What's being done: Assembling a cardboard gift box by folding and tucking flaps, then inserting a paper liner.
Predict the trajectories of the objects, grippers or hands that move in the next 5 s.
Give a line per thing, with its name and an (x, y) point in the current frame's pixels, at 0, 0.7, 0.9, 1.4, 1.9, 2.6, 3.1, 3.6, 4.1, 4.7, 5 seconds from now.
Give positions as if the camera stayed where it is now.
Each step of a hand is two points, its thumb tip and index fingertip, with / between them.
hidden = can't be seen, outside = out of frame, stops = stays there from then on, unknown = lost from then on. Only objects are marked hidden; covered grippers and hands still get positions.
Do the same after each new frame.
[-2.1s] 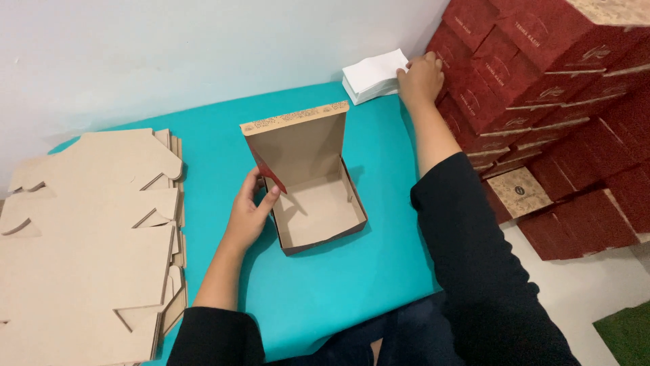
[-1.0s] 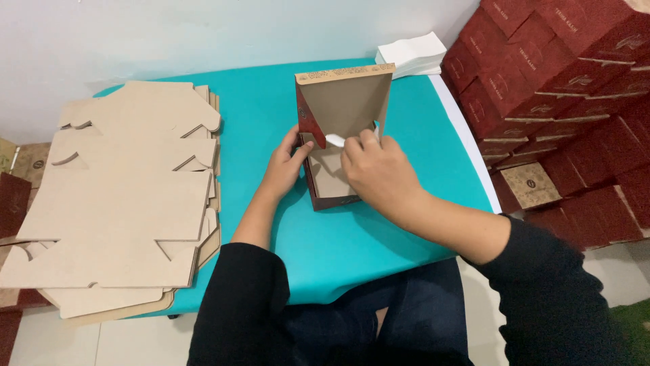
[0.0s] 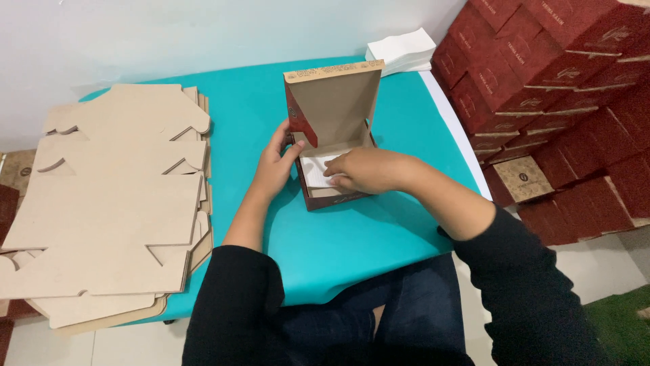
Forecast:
red gift box with tan patterned lid: (333, 137) (338, 142) (337, 144) (338, 150) (338, 150) (340, 149) (341, 141) stops
white paper liner: (323, 170) (360, 161) stops
left hand: (305, 140)/(296, 115) (312, 133)/(290, 96) (312, 137)/(292, 97) (306, 150)/(292, 105) (306, 146)/(290, 105) (306, 149)/(295, 102) (296, 147)/(300, 109) (302, 156)/(309, 114) (308, 161)/(308, 120) (301, 157)/(312, 117) (303, 161)/(313, 130)
right hand: (329, 176)/(329, 177) (381, 114)/(381, 89) (381, 120)/(382, 91) (384, 139)/(379, 107) (384, 135)/(381, 105) (383, 134)/(379, 103) (385, 141)/(375, 112) (389, 138)/(371, 116) (389, 139)/(376, 115) (391, 133)/(378, 114) (395, 142)/(378, 120)

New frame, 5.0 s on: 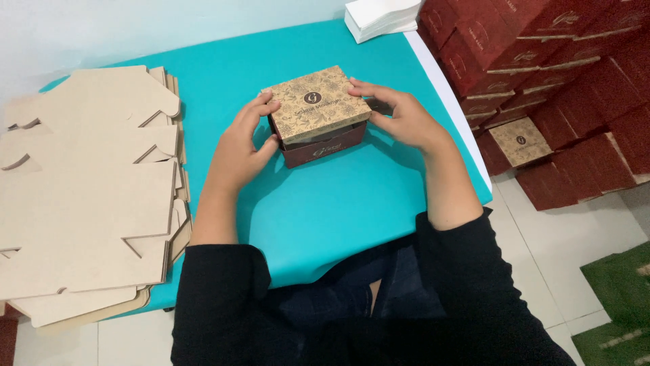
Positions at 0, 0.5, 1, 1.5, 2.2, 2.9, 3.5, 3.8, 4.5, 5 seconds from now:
red gift box with tan patterned lid: (319, 116) (316, 115) (317, 115) (316, 116) (315, 116) (315, 114) (314, 114) (313, 114) (315, 111) (324, 95)
left hand: (274, 142)/(281, 107) (260, 125)/(245, 83) (273, 129)/(268, 98) (268, 108)/(264, 88) (255, 97)/(260, 89) (284, 139)/(281, 110) (287, 144)/(288, 125) (284, 142)/(285, 123) (282, 134)/(253, 105) (305, 140)/(274, 97)
right hand: (373, 114)/(351, 90) (369, 111)/(351, 86) (368, 104)/(353, 82) (367, 106)/(351, 84) (368, 108)/(350, 86) (366, 102)/(351, 85) (352, 123)/(344, 102) (351, 125)/(342, 104) (357, 127)/(358, 88) (365, 116)/(378, 78)

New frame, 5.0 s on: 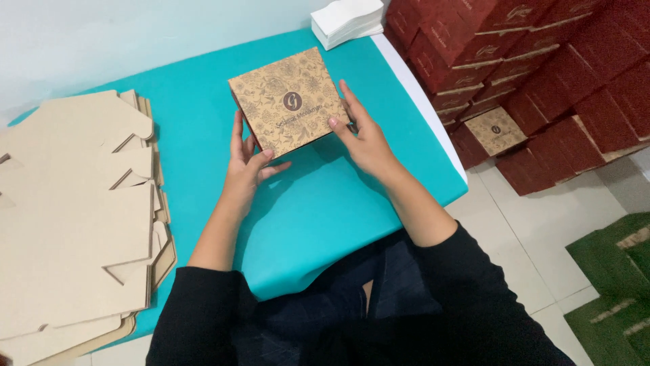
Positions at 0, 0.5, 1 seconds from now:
red gift box with tan patterned lid: (289, 104) (346, 111) (507, 123)
left hand: (275, 150)/(240, 110) (322, 179)/(286, 125) (313, 182)/(312, 149)
right hand: (332, 120)/(341, 82) (372, 136)/(376, 121) (525, 135)/(521, 135)

